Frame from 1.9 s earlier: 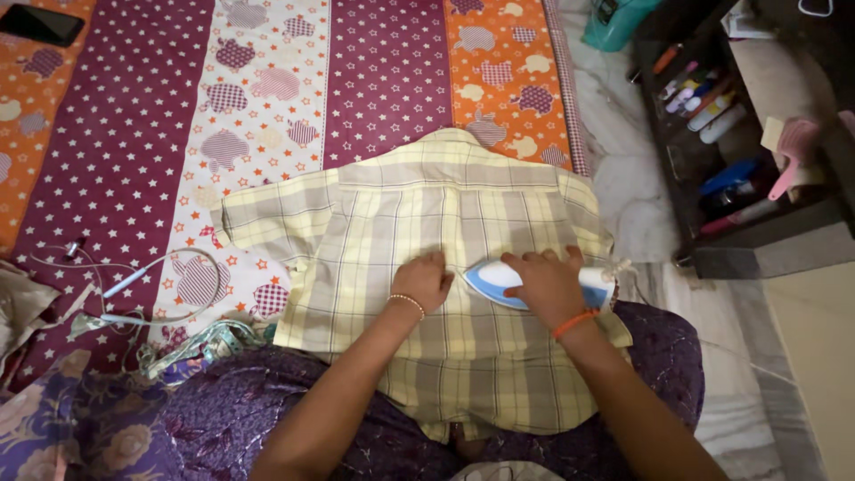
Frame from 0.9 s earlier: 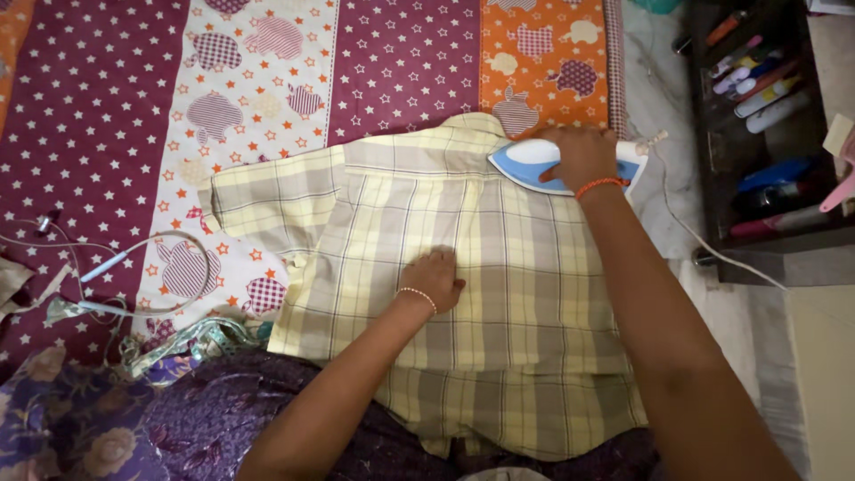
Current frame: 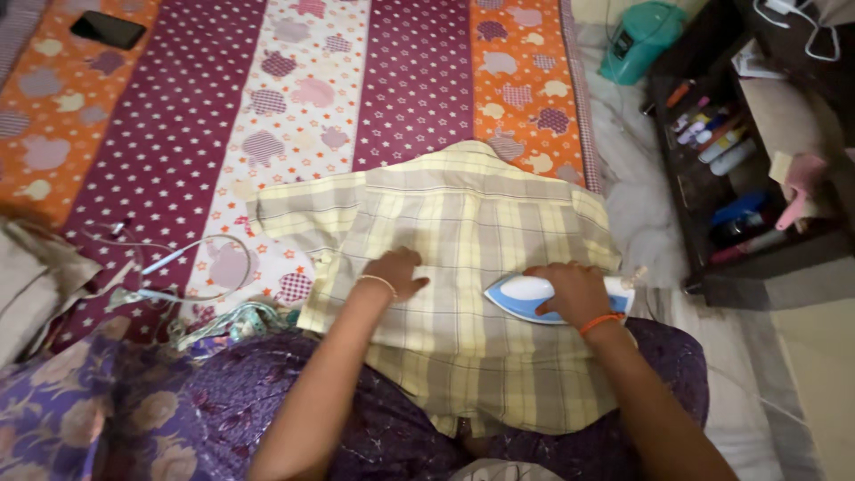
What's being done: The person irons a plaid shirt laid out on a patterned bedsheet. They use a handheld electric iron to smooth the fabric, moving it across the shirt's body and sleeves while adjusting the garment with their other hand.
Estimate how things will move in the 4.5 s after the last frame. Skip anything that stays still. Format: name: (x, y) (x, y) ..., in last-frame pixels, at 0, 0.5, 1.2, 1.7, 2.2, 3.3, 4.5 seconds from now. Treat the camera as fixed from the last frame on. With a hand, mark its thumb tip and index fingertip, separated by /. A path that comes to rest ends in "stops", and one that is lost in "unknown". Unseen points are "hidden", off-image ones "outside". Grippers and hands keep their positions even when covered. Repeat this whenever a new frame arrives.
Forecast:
blue and white electric iron: (558, 297) (461, 269) (423, 209) (399, 260) (400, 222) (434, 241) (388, 279)
left hand: (427, 281)/(417, 263) (319, 226)/(284, 206) (281, 179)/(257, 179) (287, 206)/(231, 198) (277, 213)/(250, 186) (361, 166)/(354, 152) (314, 196)/(308, 185)
right hand: (538, 312)/(527, 274) (442, 284)/(430, 250) (403, 215)/(405, 180) (384, 274)/(377, 235) (382, 231)/(382, 198) (417, 257)/(410, 221) (376, 287)/(362, 251)

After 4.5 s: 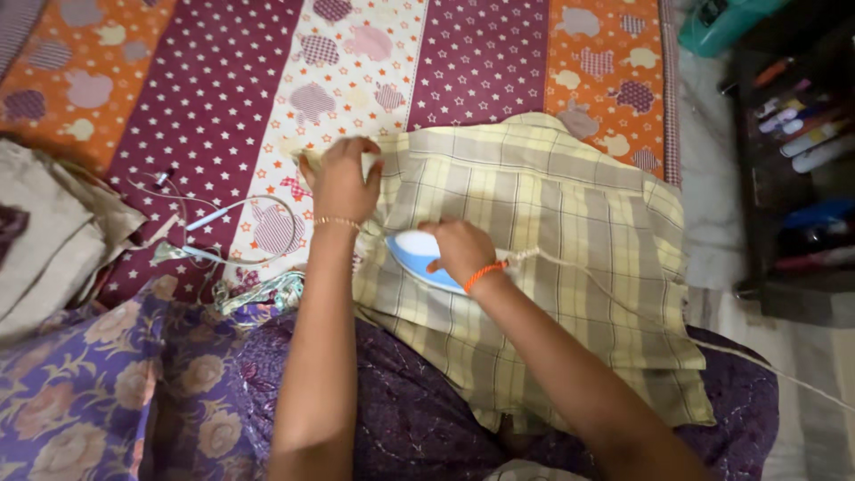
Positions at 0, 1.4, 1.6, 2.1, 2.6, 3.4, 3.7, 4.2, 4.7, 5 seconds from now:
blue and white electric iron: (445, 262) (461, 233) (456, 262) (480, 202) (465, 158) (498, 223) (482, 184) (453, 170) (437, 239) (438, 267)
yellow and grey plaid shirt: (518, 267) (500, 259) (505, 258) (500, 251) (498, 246) (506, 252) (509, 248) (511, 246) (513, 254) (513, 254)
left hand: (379, 164)/(373, 151) (320, 181)/(326, 146) (315, 183)/(330, 154) (316, 181)/(329, 148) (316, 176)/(317, 146) (318, 169)/(305, 147) (321, 170)/(305, 152) (328, 173)/(309, 151) stops
right hand: (431, 268)/(421, 228) (445, 243)/(437, 200) (447, 276)/(434, 230) (463, 198)/(469, 158) (446, 154)/(470, 128) (476, 216)/(501, 190) (459, 178)/(485, 151) (430, 165)/(454, 141) (415, 233)/(433, 206) (423, 277)/(432, 239)

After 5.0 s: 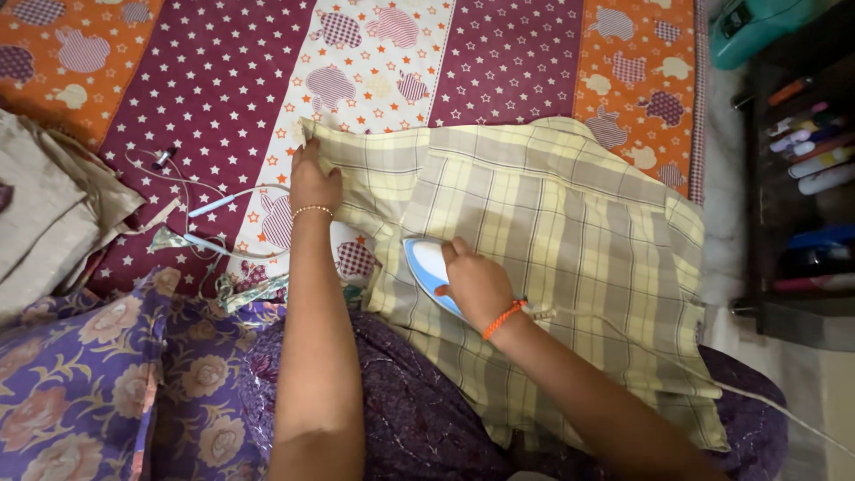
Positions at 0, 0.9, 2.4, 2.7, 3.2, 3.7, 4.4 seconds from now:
blue and white electric iron: (454, 282) (477, 179) (590, 223) (581, 275) (586, 299) (583, 197) (590, 232)
left hand: (336, 172)/(314, 140) (340, 171)/(315, 140) (418, 226)/(410, 209) (423, 238)/(418, 219) (427, 251)/(418, 238) (421, 245)/(408, 248) (425, 244)/(410, 243)
right hand: (438, 291)/(450, 251) (466, 189)/(463, 148) (571, 236)/(562, 199) (566, 286)/(549, 248) (567, 302)/(577, 258) (564, 203)/(572, 160) (570, 229)/(583, 187)

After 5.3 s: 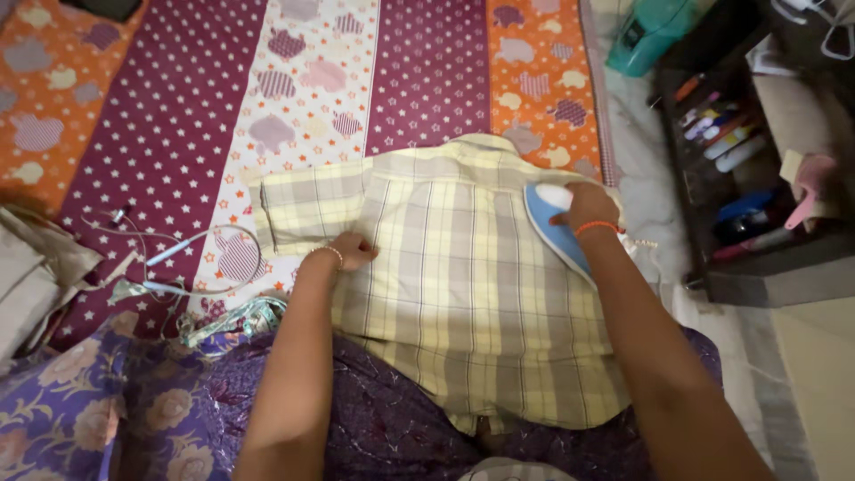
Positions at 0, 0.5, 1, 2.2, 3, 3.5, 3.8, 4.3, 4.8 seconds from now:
blue and white electric iron: (569, 230) (570, 294) (574, 252) (560, 295) (592, 95) (580, 88) stops
yellow and grey plaid shirt: (474, 278) (474, 278) (474, 278) (474, 278) (474, 278) (474, 278) (474, 278) (471, 275) (418, 266)
left hand: (377, 254)/(365, 250) (396, 269)/(386, 268) (429, 289)/(417, 288) (413, 270)/(410, 266) (385, 207)/(381, 186) (389, 207)/(384, 183) (388, 218)/(382, 203) (373, 210)/(363, 206) (243, 225)/(217, 215)
right hand: (552, 226)/(566, 187) (556, 302)/(541, 267) (559, 262)/(546, 227) (548, 308)/(530, 276) (590, 107)/(621, 85) (581, 111)/(605, 92) (559, 157)/(571, 140) (521, 171)/(524, 167) (437, 190)/(434, 167)

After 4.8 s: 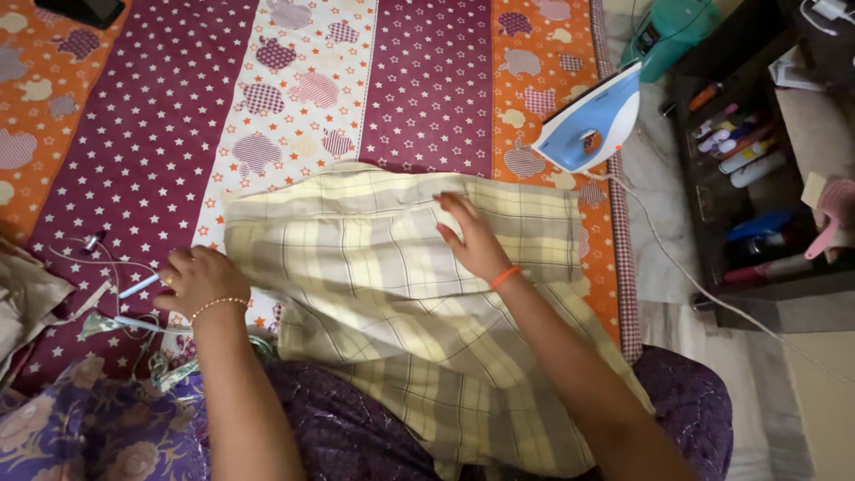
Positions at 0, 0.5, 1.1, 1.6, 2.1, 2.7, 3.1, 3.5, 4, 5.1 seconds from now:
blue and white electric iron: (592, 124) (592, 124) (592, 124) (592, 124) (592, 124) (592, 124) (592, 124) (592, 124) (596, 101) (552, 208)
yellow and grey plaid shirt: (421, 301) (417, 297) (409, 296) (409, 290) (416, 289) (416, 289) (410, 292) stops
left hand: (231, 259)/(203, 247) (489, 332)/(501, 292) (494, 339)/(538, 323) (516, 327)/(528, 328) (541, 308)/(541, 303) (536, 318)/(537, 287) (536, 323)/(537, 296) (538, 327)/(536, 300) (534, 346)/(528, 312) (525, 350)/(526, 316)
right hand: (444, 225)/(441, 199) (579, 310)/(587, 292) (561, 369)/(545, 359) (572, 250)/(578, 232) (579, 245)/(595, 219) (592, 241)/(606, 215) (580, 251)/(593, 224) (608, 220)/(623, 200) (600, 130)/(618, 100) (536, 214)/(532, 181)

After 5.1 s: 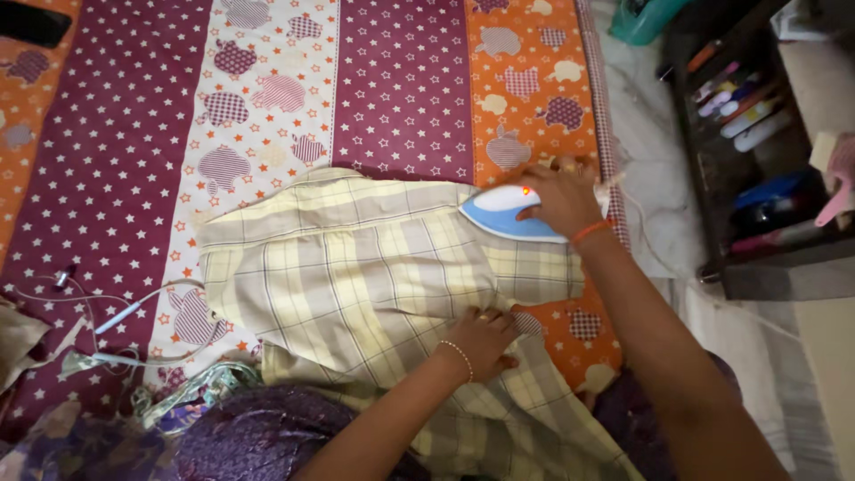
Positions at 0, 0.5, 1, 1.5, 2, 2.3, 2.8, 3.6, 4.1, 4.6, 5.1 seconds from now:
blue and white electric iron: (534, 214) (538, 223) (573, 285) (554, 234) (532, 181) (554, 223) (589, 290) (566, 109) (556, 116) stops
left hand: (514, 366)/(514, 328) (506, 364)/(518, 329) (503, 361)/(511, 338) (507, 358)/(509, 333) (524, 336)/(505, 334) (516, 322)/(504, 316) (493, 318)/(481, 314) (511, 325)/(490, 300) (511, 318)/(491, 307) (503, 318)/(489, 306) (489, 334)/(480, 330)
right hand: (517, 221)/(511, 185) (522, 234)/(514, 195) (560, 305)/(538, 267) (541, 255)/(520, 220) (521, 203)/(504, 165) (543, 244)/(523, 205) (579, 314)/(558, 272) (562, 130)/(606, 103) (558, 146)/(590, 122) (577, 217)/(594, 203) (569, 285)/(588, 262)

